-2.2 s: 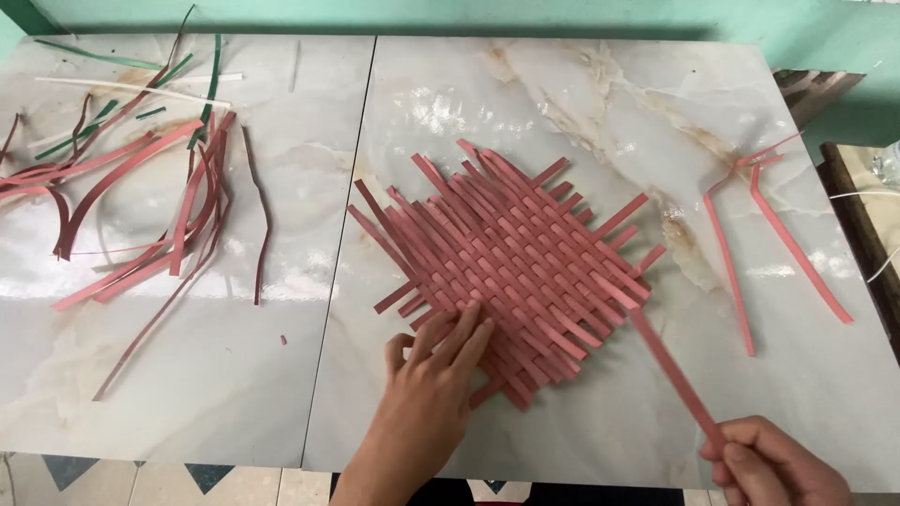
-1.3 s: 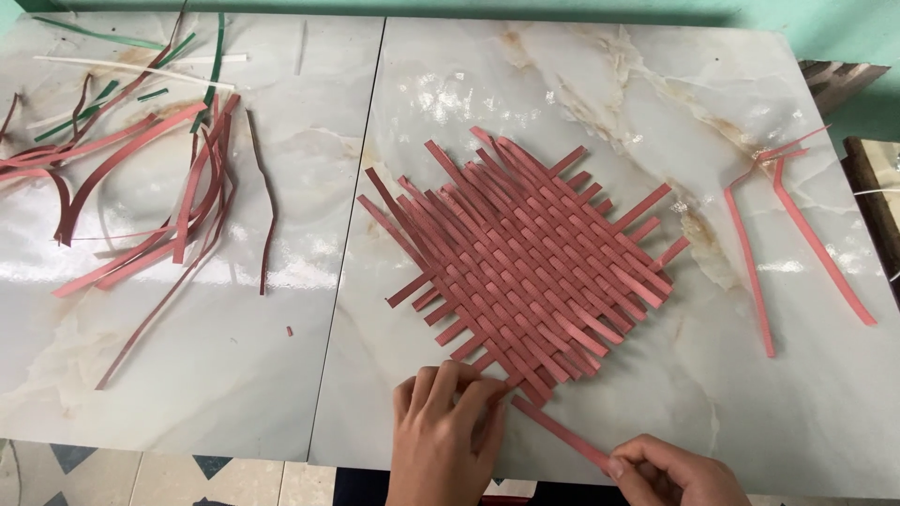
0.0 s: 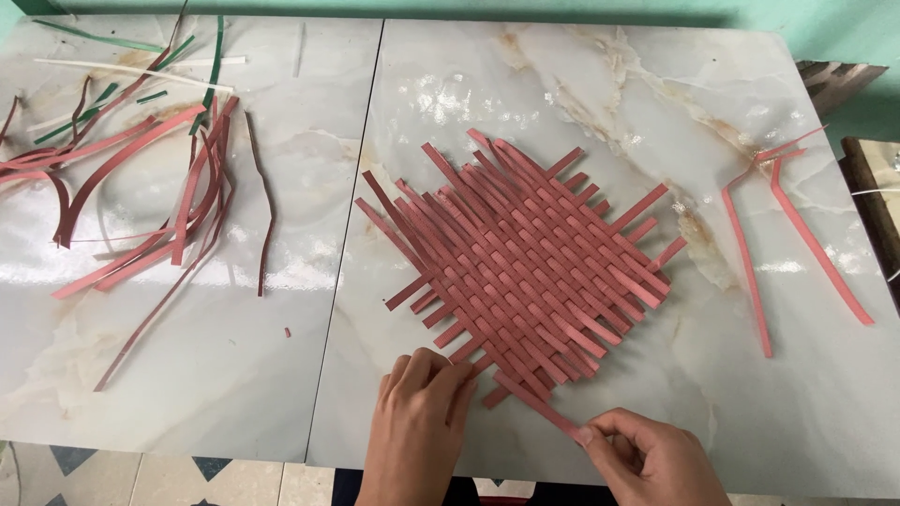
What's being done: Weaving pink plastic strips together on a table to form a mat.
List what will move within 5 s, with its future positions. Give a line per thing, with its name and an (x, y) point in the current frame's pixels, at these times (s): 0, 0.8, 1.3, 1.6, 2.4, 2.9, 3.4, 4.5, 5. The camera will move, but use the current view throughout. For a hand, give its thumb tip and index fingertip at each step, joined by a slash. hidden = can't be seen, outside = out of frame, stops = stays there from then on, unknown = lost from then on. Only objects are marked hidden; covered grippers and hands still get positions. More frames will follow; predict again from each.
pink plastic strip: (548, 413) (538, 412) (540, 413) (534, 415) (534, 412) (531, 410) stops
left hand: (470, 380)/(473, 372) (468, 395)/(475, 377) (472, 385)/(476, 386) (473, 388)/(474, 375) (479, 399)/(484, 351) (475, 391)/(487, 356) (482, 387)/(491, 368) (483, 373)/(488, 365) (480, 381)/(483, 361)
right hand: (582, 432)/(596, 469) (565, 426)/(571, 462) (572, 424)/(601, 466) (562, 426)/(581, 466) (564, 433)/(568, 446) (564, 433)/(566, 445) (553, 429)/(557, 440) (563, 439)/(570, 455) (553, 435)/(561, 451)

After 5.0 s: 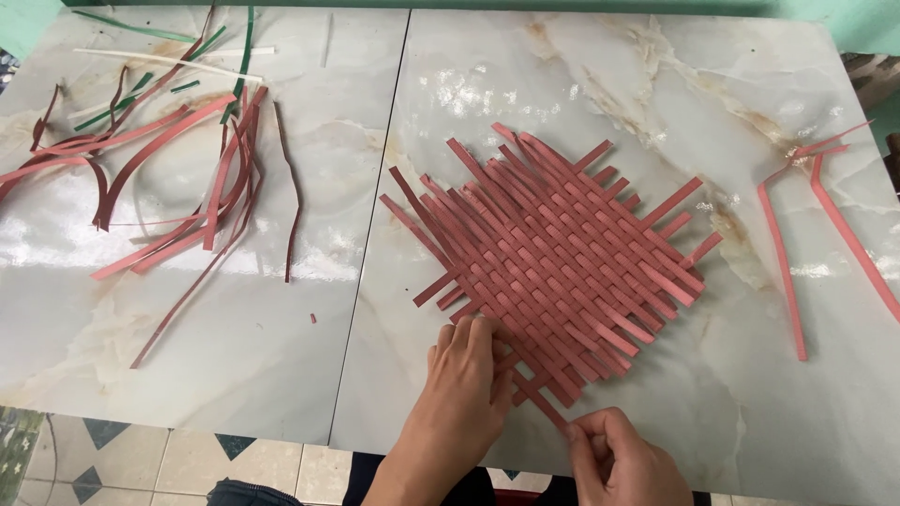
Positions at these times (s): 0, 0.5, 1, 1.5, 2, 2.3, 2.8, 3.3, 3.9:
pink plastic strip: (543, 403) (539, 399) (537, 399) (541, 390) (537, 387) (538, 386) (535, 386) (541, 390) (543, 392)
left hand: (498, 374)/(502, 355) (503, 372)/(501, 349) (502, 371)/(498, 344) (504, 371)/(498, 350) (491, 361)/(497, 335) (471, 353)/(466, 319) (463, 344)/(469, 330) (481, 339)/(466, 331) (482, 339)/(467, 334)
right hand: (571, 432)/(578, 448) (566, 424)/(570, 437) (565, 439)/(569, 439) (573, 422)/(579, 426) (560, 420)/(570, 423) (563, 420)/(572, 419) (565, 427)/(570, 419) (569, 429)/(572, 418) (578, 433)/(579, 424)

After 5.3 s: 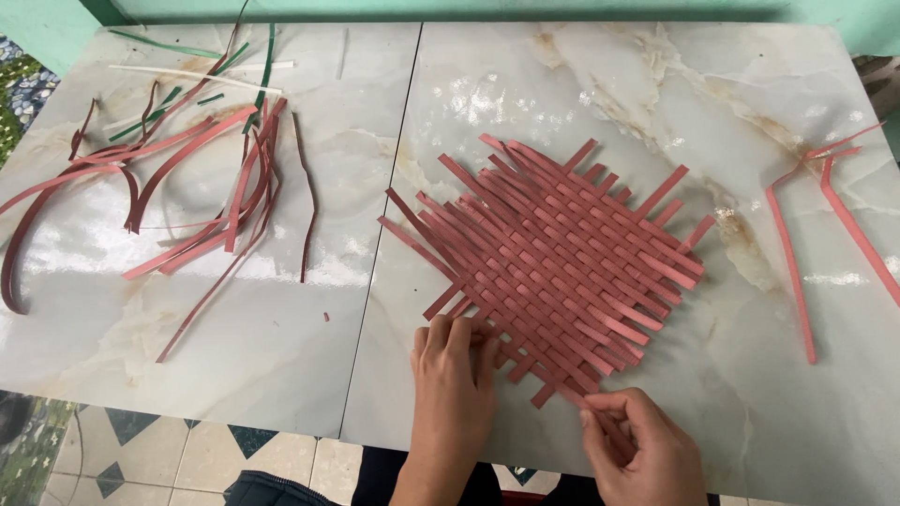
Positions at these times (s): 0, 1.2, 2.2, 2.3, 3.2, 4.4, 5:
right hand: (586, 415)/(588, 412) (571, 423)/(580, 421) (580, 420)/(584, 414) (582, 423)/(582, 413) (578, 417)/(585, 406) (561, 422)/(565, 418) (558, 414)/(567, 414)

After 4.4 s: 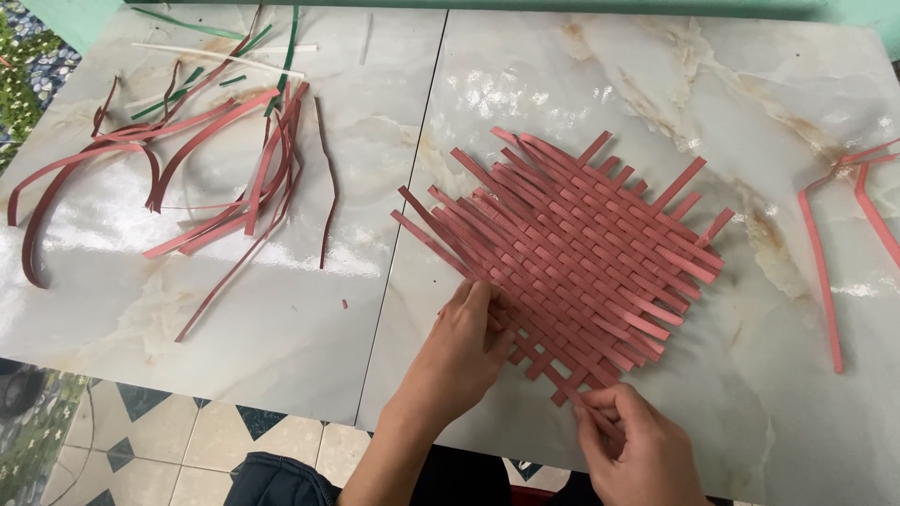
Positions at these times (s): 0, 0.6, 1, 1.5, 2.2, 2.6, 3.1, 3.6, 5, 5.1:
left hand: (506, 332)/(504, 324) (505, 334)/(507, 315) (508, 331)/(524, 298) (511, 342)/(524, 301) (471, 311)/(491, 281) (515, 341)/(515, 322) (522, 345)/(513, 333) (515, 349)/(512, 334) stops
right hand: (578, 417)/(582, 414) (575, 410)/(585, 410) (587, 417)/(599, 389) (587, 406)/(597, 420) (584, 409)/(591, 357) (596, 412)/(607, 362) (601, 406)/(600, 417) (592, 404)/(599, 387) (583, 399)/(589, 342) (581, 399)/(586, 345)

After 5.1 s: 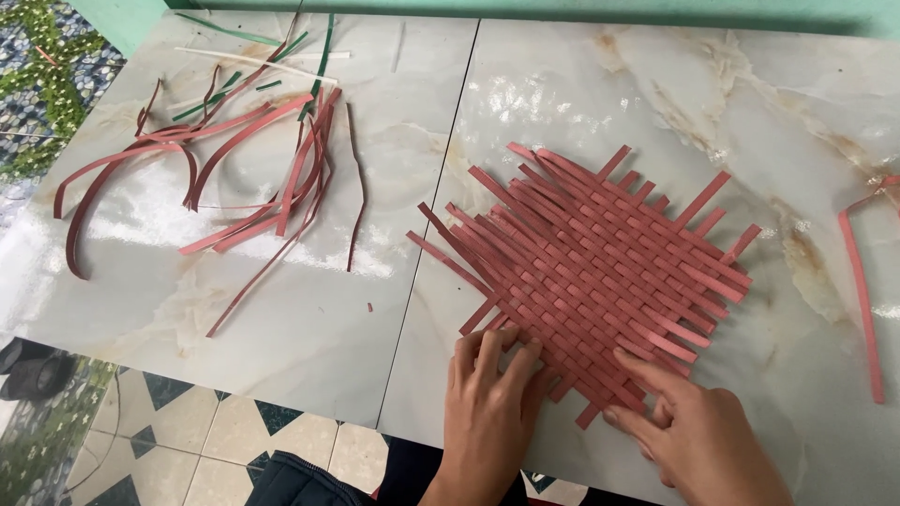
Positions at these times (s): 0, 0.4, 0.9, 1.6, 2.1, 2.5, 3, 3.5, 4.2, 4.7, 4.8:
pink plastic strip: (582, 388) (583, 388) (581, 386) (578, 386) (578, 384) (582, 384) (575, 377) stops
left hand: (548, 364)/(540, 349) (549, 367)/(539, 350) (545, 367)/(539, 346) (538, 365)/(537, 355) (544, 369)/(537, 352) (547, 359)/(541, 348) (526, 330)/(494, 277) (519, 327)/(498, 286) (521, 327)/(509, 303) (518, 326)/(502, 311) (518, 329)/(500, 306)

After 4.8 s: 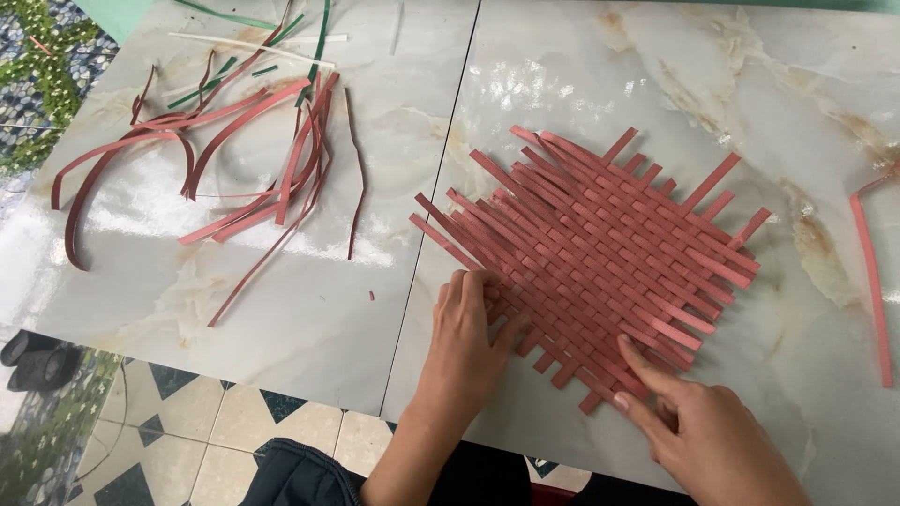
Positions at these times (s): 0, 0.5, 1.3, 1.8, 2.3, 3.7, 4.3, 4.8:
left hand: (519, 318)/(500, 294) (519, 318)/(501, 298) (520, 317)/(503, 293) (525, 319)/(505, 290) (523, 317)/(510, 285) (520, 317)/(505, 297) (536, 325)/(508, 294) (524, 319)/(505, 294)

